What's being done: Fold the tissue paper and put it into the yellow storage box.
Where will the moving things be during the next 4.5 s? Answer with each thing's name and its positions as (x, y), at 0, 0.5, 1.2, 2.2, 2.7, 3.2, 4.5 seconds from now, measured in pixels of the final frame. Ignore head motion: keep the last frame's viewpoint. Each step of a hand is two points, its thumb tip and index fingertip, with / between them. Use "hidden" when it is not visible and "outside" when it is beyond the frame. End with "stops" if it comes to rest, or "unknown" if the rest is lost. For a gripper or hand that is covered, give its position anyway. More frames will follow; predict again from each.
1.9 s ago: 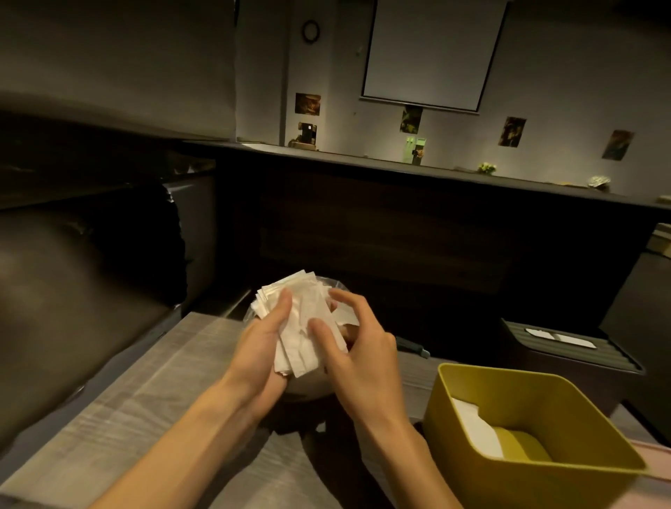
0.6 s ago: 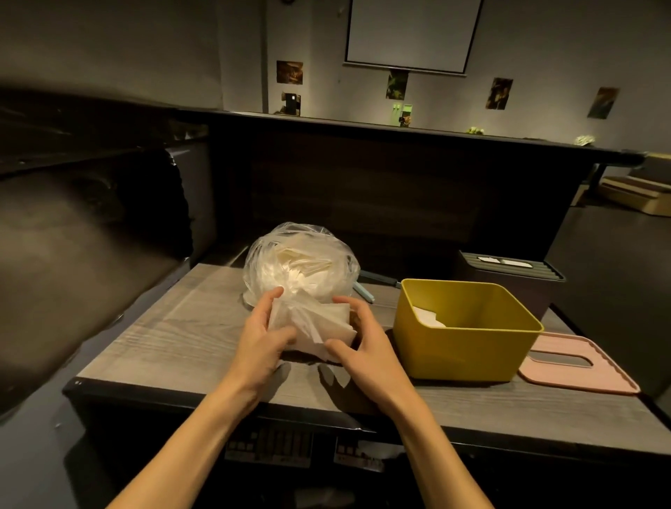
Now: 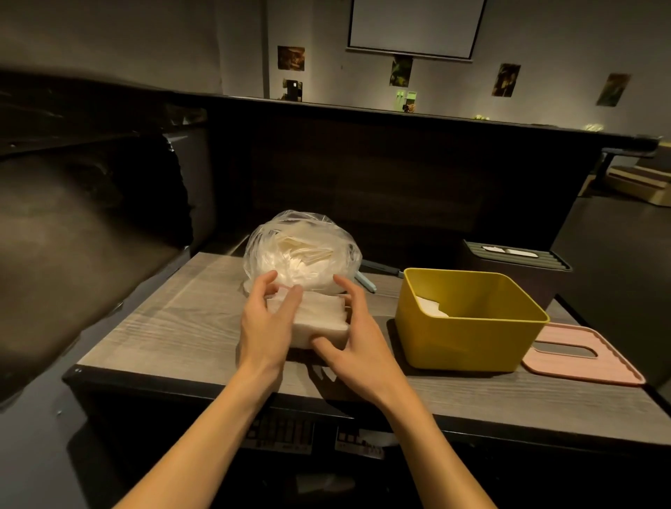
stack of white tissues: (313, 318) (314, 322) (320, 319) (322, 320) (328, 318) (319, 316) (402, 252)
left hand: (294, 282)/(277, 266) (291, 289)/(273, 266) (315, 335)/(305, 270) (291, 308)/(309, 282) (303, 316)/(323, 314) (311, 326)/(284, 263) (375, 245)/(381, 187)
right hand: (313, 337)/(334, 273) (322, 339)/(337, 275) (328, 339)/(337, 284) (326, 332)/(334, 285) (352, 317)/(355, 279) (344, 325)/(339, 299) (431, 254)/(427, 217)

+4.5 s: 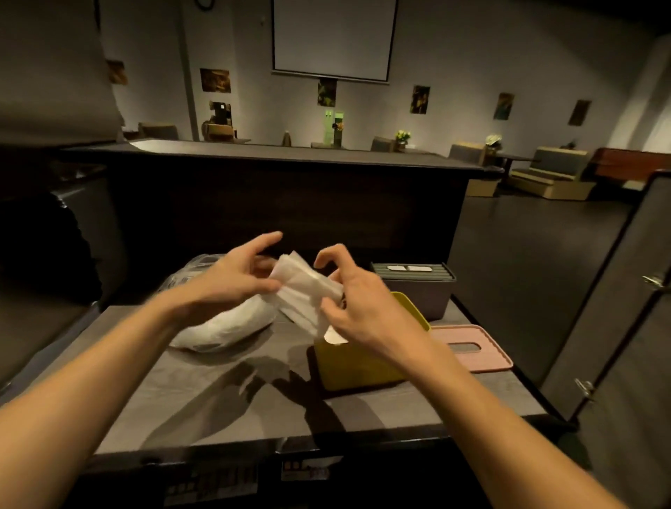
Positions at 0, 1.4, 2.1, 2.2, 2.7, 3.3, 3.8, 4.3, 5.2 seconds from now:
stack of white tissues: (304, 293) hidden (349, 334) stops
left hand: (279, 290)/(281, 234) (346, 324)/(351, 315) (210, 295)/(225, 285) (198, 297)/(220, 281) (195, 308)/(202, 249) (191, 318)/(187, 262) (192, 309)/(190, 270) (182, 308)/(185, 262) (194, 308)/(180, 261)
right hand: (322, 295)/(315, 265) (342, 324)/(352, 349) (243, 297)/(232, 292) (237, 301)/(223, 291) (229, 294)/(225, 266) (212, 290)/(206, 291) (222, 283)/(215, 261) (227, 291)/(210, 280) (215, 273)/(211, 267)

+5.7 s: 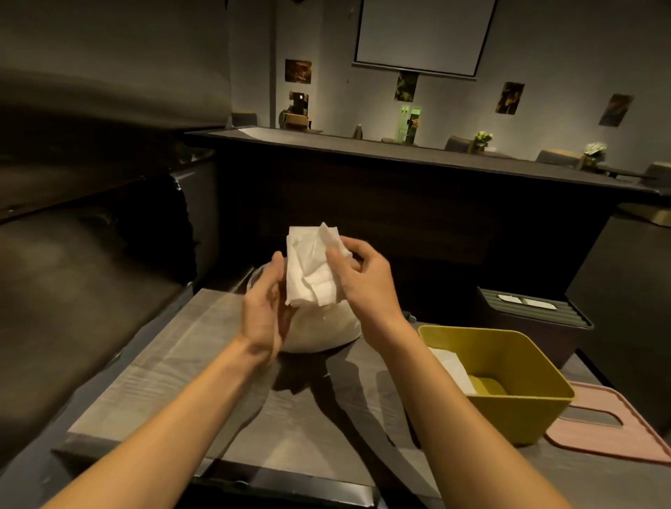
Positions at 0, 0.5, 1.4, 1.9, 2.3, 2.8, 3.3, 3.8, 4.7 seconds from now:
stack of white tissues: (315, 265) (304, 321) (312, 320) (304, 325) (313, 331) (309, 336) (283, 314) (274, 282) (261, 274)
left hand: (290, 256)/(310, 256) (302, 321)/(315, 310) (329, 356)/(314, 313) (299, 317)/(312, 316) (320, 351)/(316, 324) (315, 336)/(323, 322) (288, 314)/(298, 299) (271, 283)/(282, 272) (254, 269)/(277, 262)
right hand: (333, 246)/(335, 238) (321, 321)/(324, 284) (356, 297)/(350, 283) (335, 309)/(336, 293) (380, 285)/(373, 280) (325, 307)/(331, 291) (334, 293)/(328, 282) (316, 322)/(293, 299) (341, 252)/(332, 244)

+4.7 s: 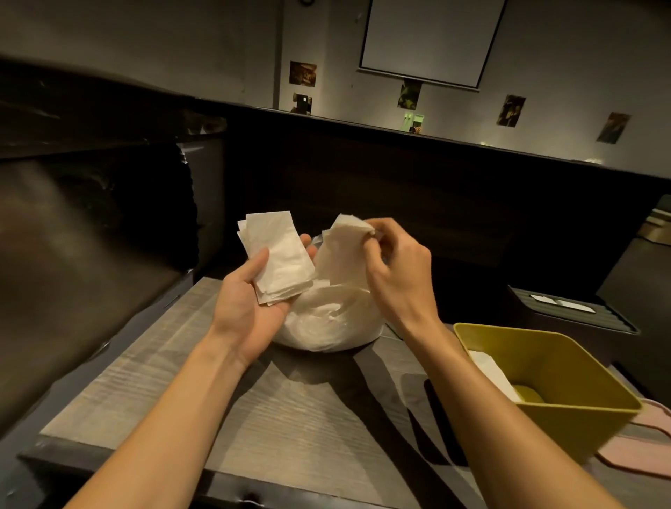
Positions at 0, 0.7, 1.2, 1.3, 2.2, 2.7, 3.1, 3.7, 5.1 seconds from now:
stack of white tissues: (276, 257) (339, 290) (338, 289) (338, 291) (340, 302) (297, 279) (305, 278) (338, 303) (345, 311)
left hand: (269, 251)/(294, 245) (357, 307)/(348, 270) (340, 296)/(332, 272) (340, 298)/(333, 275) (349, 293)/(340, 274) (293, 265)/(298, 257) (300, 265)/(308, 253) (329, 281)/(329, 268) (347, 295)/(369, 290)
right hand: (369, 235)/(359, 226) (374, 267)/(390, 234) (393, 271)/(388, 273) (382, 275)/(383, 274) (358, 287)/(372, 275) (361, 294)/(355, 291) (359, 292)/(353, 287) (412, 268)/(394, 267) (363, 300)/(375, 278)

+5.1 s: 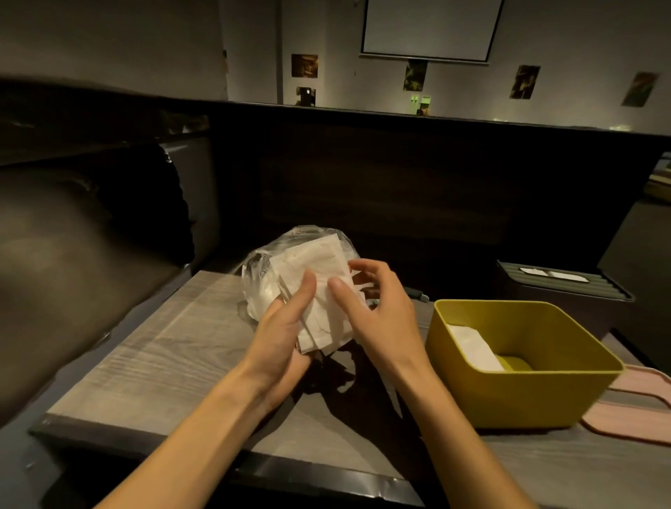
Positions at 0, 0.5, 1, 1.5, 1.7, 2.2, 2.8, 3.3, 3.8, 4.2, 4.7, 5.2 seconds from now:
stack of white tissues: (317, 291) (344, 327) (339, 358) (336, 351) (336, 350) (333, 353) (333, 354) (358, 302) (486, 305) (475, 330) (465, 349) (476, 339)
left hand: (316, 275)/(340, 270) (337, 344)/(316, 296) (322, 371)/(293, 292) (313, 366)/(298, 291) (319, 356)/(293, 289) (316, 357)/(296, 294) (306, 364)/(291, 295) (332, 311)/(314, 250) (470, 270)/(457, 203) (474, 307)/(491, 264) (464, 336)/(480, 312) (474, 336)/(474, 317)
right hand: (333, 279)/(348, 258) (365, 345)/(369, 322) (353, 366)/(383, 294) (347, 374)/(371, 297) (367, 358)/(391, 296) (363, 360)/(368, 307) (363, 354)/(361, 330) (398, 303)/(403, 249) (522, 322)/(517, 298) (514, 313)/(493, 340) (500, 326)/(477, 349) (491, 339)/(502, 389)

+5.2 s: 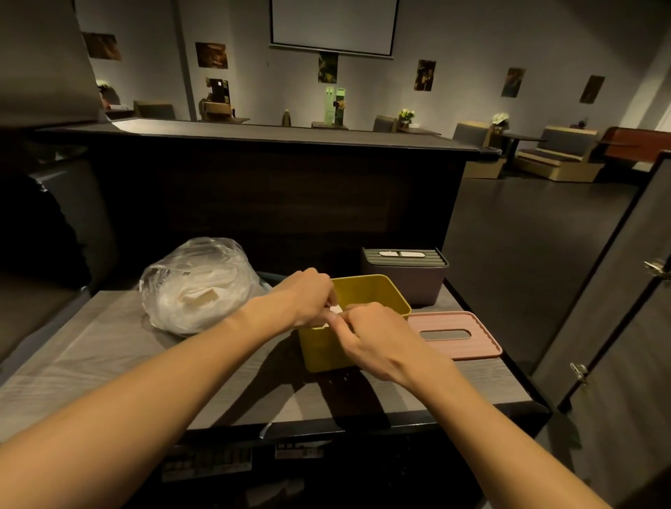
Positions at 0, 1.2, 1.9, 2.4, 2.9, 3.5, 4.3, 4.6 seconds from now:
stack of white tissues: hidden hidden (202, 289) (206, 253) (191, 274) (170, 267) (217, 262) (200, 284)
left hand: (334, 311)/(338, 297) (277, 268)/(276, 268) (204, 308)/(186, 259) (181, 274)/(162, 237) (190, 269)/(208, 262) (158, 258)/(190, 252) (178, 263)/(208, 255) (169, 256)/(209, 256)
right hand: (327, 312)/(337, 345) (271, 268)/(262, 276) (202, 293)/(200, 270) (226, 250)/(216, 236) (202, 256)/(205, 247) (237, 244)/(228, 232) (247, 235)/(247, 231) (209, 251)/(212, 248)

